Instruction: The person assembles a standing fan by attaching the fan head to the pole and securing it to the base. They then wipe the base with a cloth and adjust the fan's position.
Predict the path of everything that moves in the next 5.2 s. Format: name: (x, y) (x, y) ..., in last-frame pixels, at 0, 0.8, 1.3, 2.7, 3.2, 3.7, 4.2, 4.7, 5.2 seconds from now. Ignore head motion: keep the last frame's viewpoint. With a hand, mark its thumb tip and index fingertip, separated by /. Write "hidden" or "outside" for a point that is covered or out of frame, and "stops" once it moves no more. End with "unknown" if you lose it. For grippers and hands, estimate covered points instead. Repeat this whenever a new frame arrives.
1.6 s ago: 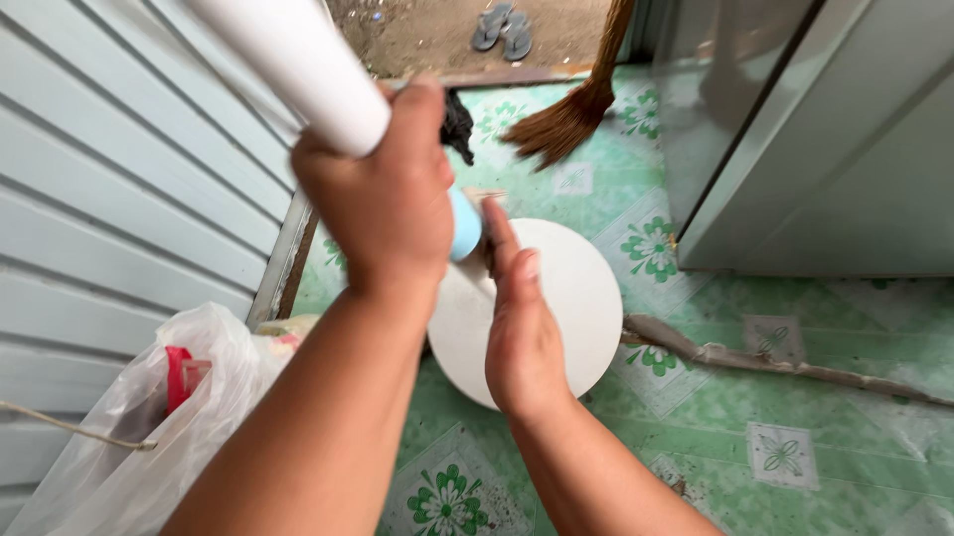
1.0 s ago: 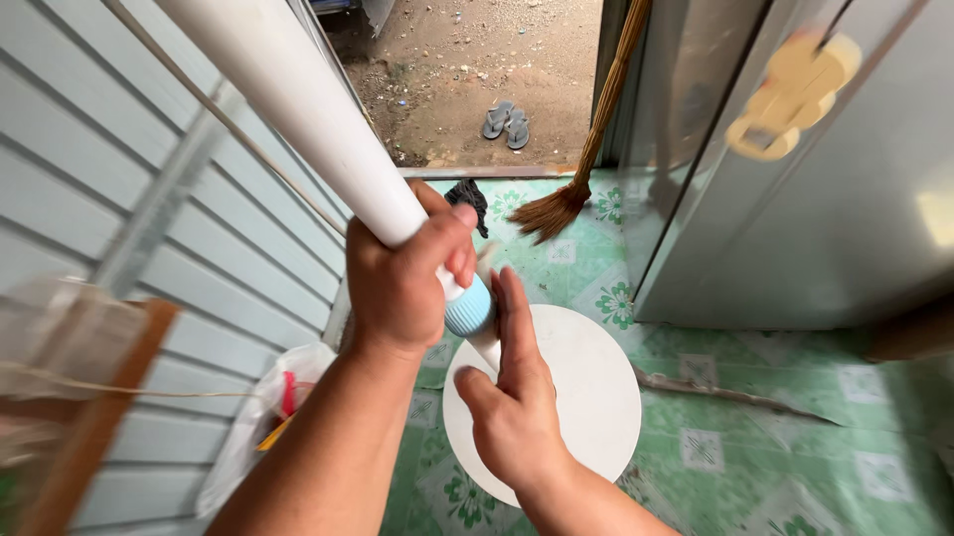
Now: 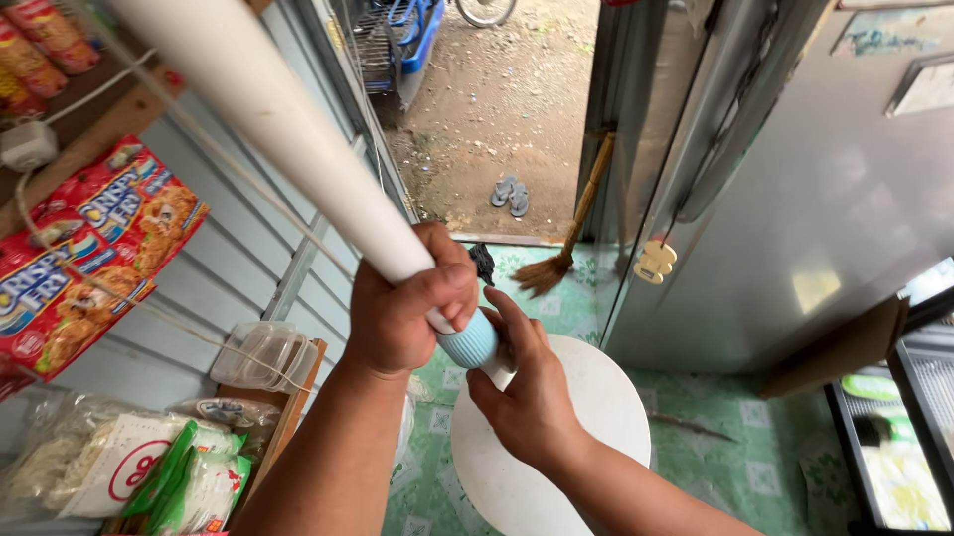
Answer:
white standing fan with blue collar and round base: (470, 341) (415, 246) (425, 220) (458, 223) (480, 198) (451, 218) (418, 184) (439, 219) (437, 215)
small dirty white cloth: (502, 357) (494, 320) (489, 300) (466, 332) (481, 323) (501, 310) (498, 345) (505, 365) (565, 330)
left hand: (455, 274)/(442, 291) (371, 155)/(342, 116) (476, 216)/(463, 231) (478, 263)/(487, 234) (543, 192)/(488, 173) (498, 214)/(485, 212) (475, 190)/(459, 179) (491, 211)/(479, 207) (484, 212)/(476, 215)
right hand: (479, 384)/(496, 304) (493, 363)/(502, 340) (460, 340)/(492, 278) (473, 365)/(474, 331) (473, 319)/(487, 294) (490, 367)/(519, 267) (492, 380)/(527, 311) (519, 419)/(529, 338) (546, 391)/(573, 310)

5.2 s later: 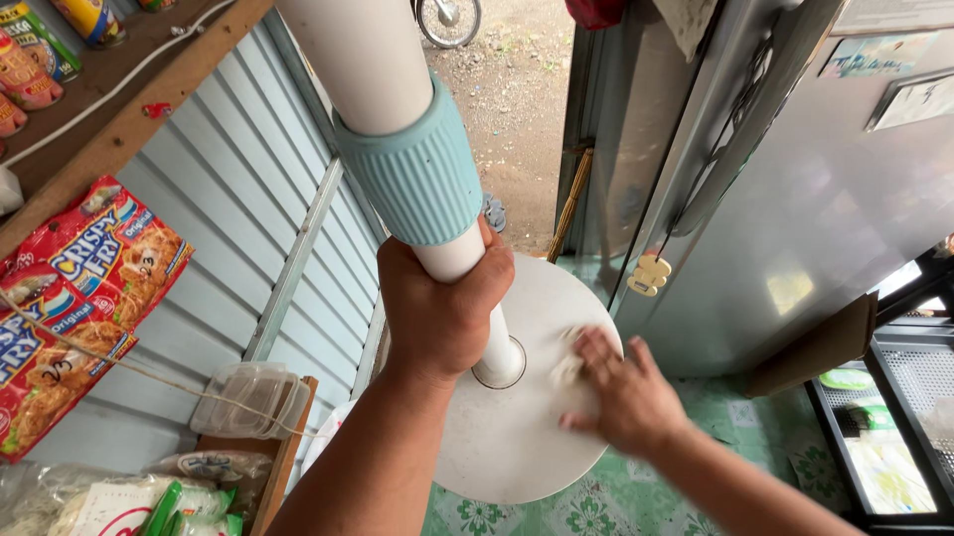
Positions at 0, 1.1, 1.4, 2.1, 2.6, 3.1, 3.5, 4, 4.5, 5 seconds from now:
white standing fan with blue collar and round base: (450, 256) (948, 456) outside outside outside hidden hidden hidden hidden hidden
small dirty white cloth: (569, 362) outside outside outside outside outside outside outside outside outside
left hand: (501, 250)/(493, 254) outside outside unknown
right hand: (555, 428)/(575, 340) outside outside outside outside outside outside outside outside outside

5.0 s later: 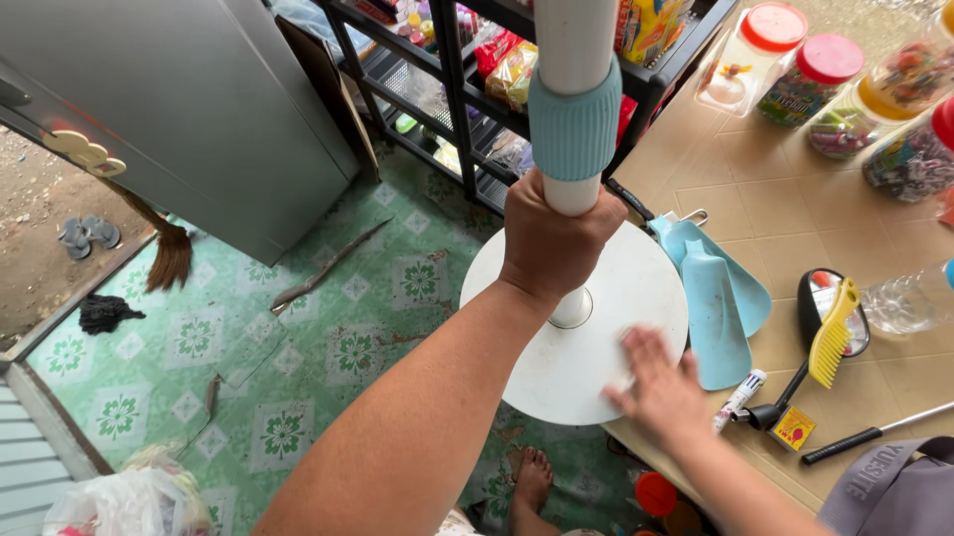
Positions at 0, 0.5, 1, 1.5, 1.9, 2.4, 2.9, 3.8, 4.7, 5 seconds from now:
white standing fan with blue collar and round base: (571, 194) (579, 200) (586, 190) (606, 202) (599, 195) (610, 186) (598, 203) (602, 191) (595, 202) (590, 211)
small dirty white cloth: (629, 372) (622, 381) (629, 395) (603, 394) (582, 393) (554, 392) (478, 269) (568, 407) (601, 343) (636, 266)
left hand: (614, 196)/(597, 199) (618, 197)/(601, 199) (630, 192)/(611, 189) (648, 206)/(627, 185) (644, 199)/(621, 187) (650, 194)/(629, 177) (637, 204)/(621, 191) (640, 200)/(619, 188) (638, 200)/(623, 207) (634, 204)/(628, 212)
right hand: (606, 388)/(630, 329) (594, 401)/(635, 331) (613, 429)/(632, 352) (521, 414)/(531, 355) (474, 320)/(502, 261) (529, 421)/(562, 344) (467, 324)/(473, 270) (593, 414)/(563, 386) (588, 355)/(617, 313) (621, 273)/(645, 234)

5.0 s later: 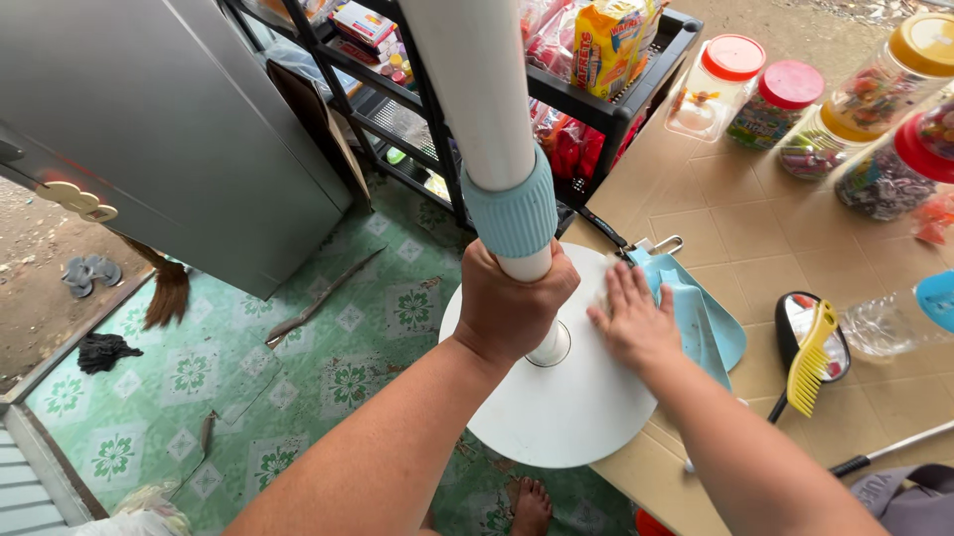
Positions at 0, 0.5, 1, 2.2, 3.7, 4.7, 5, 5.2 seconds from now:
white standing fan with blue collar and round base: (525, 265) (520, 262) (528, 279) (552, 271) (547, 284) (546, 263) stops
small dirty white cloth: (605, 302) (631, 386) (582, 323) hidden hidden hidden hidden hidden
left hand: (565, 258)/(560, 265) (557, 257)/(551, 265) (574, 274)/(560, 283) (584, 271)/(574, 261) (580, 284)/(578, 280) (585, 265)/(579, 264) (581, 269)/(575, 277) (583, 266)/(571, 273)
right hand: (590, 310)/(614, 270) (600, 398)/(654, 355) (574, 346)/(584, 302) (518, 301)/(505, 258) (499, 275)/(486, 266) (595, 327)/(573, 298) (582, 272)/(556, 243) (593, 294)/(602, 248)

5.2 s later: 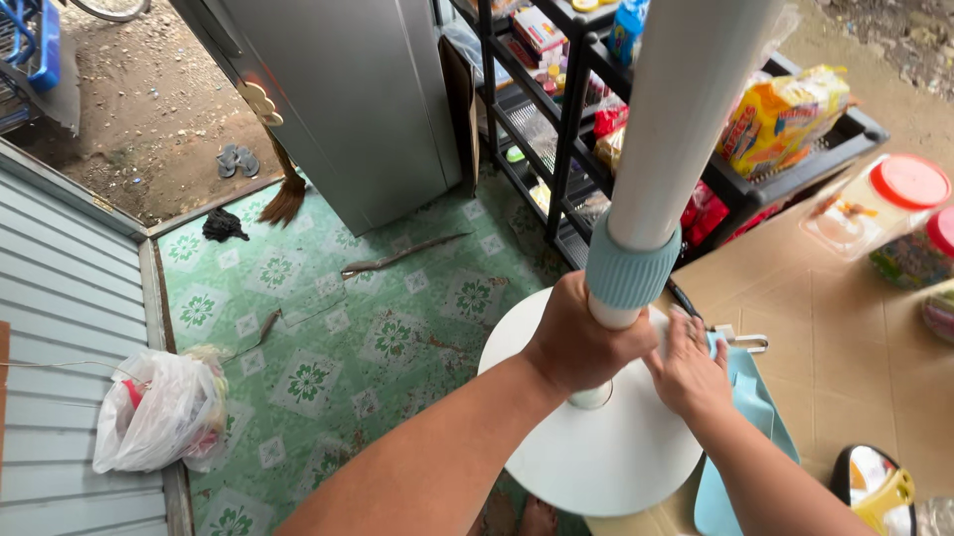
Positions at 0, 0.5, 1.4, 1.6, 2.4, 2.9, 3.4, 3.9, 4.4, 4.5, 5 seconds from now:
white standing fan with blue collar and round base: (614, 313) (631, 314) (642, 312) (662, 315) (511, 372) (453, 351) (447, 386) (354, 448) outside outside outside
small dirty white cloth: hidden (577, 445) (617, 409) (572, 459) (568, 305) (506, 320) (457, 385) (232, 518) outside outside hidden
left hand: (647, 325)/(633, 327) (668, 336)/(650, 323) (674, 357)/(661, 325) (692, 362)/(683, 309) (536, 441)/(533, 382) (494, 480)/(490, 436) (504, 421)/(496, 395) (341, 332)/(338, 324) outside outside outside
right hand: (646, 351)/(674, 311) (553, 515)/(585, 449) (584, 479)/(605, 411) (542, 521)/(551, 452) (533, 337)/(564, 298) (499, 383)/(497, 323) (470, 451)/(432, 395) outside outside outside outside

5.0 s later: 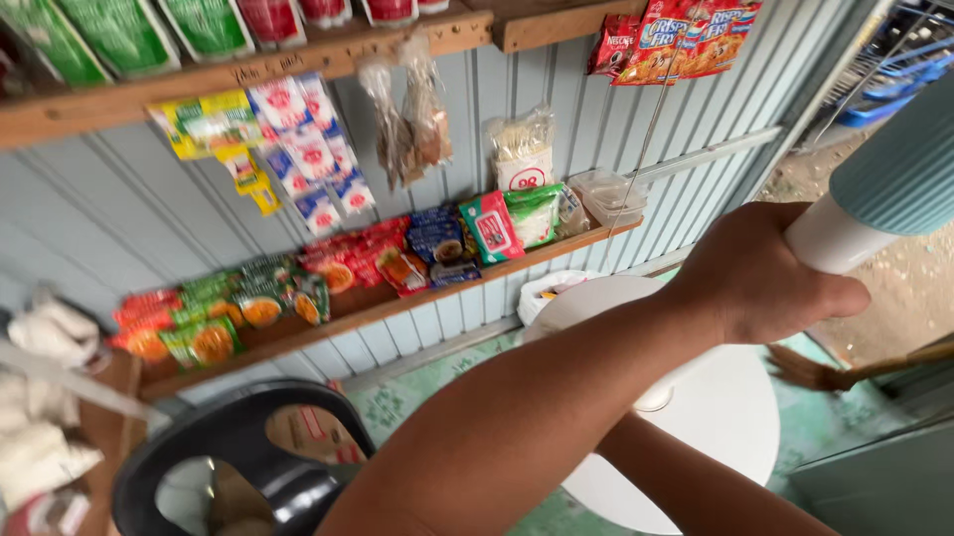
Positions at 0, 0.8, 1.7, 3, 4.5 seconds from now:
white standing fan with blue collar and round base: (827, 238) (703, 194) (701, 211) (686, 217) (761, 280)
small dirty white cloth: hidden hidden (639, 419) (641, 473) hidden
left hand: (855, 302)/(836, 256) (735, 245)/(723, 243) (720, 258)/(708, 261) (716, 272)/(707, 269) (765, 345)/(787, 320)
right hand: (521, 418)/(515, 356) (639, 476)/(615, 434) (682, 404)/(687, 374) (627, 525)/(627, 482) (644, 471)/(667, 438)

